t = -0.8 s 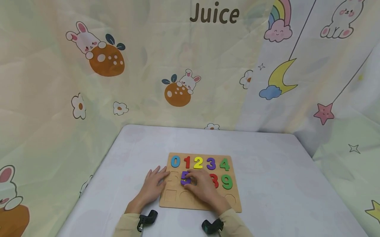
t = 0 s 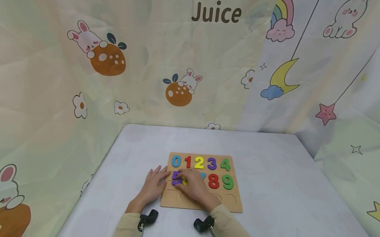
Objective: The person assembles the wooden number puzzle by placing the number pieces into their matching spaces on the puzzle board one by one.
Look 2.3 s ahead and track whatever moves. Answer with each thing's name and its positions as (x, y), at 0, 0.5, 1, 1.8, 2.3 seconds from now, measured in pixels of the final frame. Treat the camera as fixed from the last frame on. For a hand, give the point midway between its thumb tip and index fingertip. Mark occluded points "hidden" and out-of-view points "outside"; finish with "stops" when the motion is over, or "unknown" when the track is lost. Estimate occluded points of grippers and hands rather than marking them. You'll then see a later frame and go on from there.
right hand: (177, 182) (175, 182) (174, 181) (184, 176) unknown

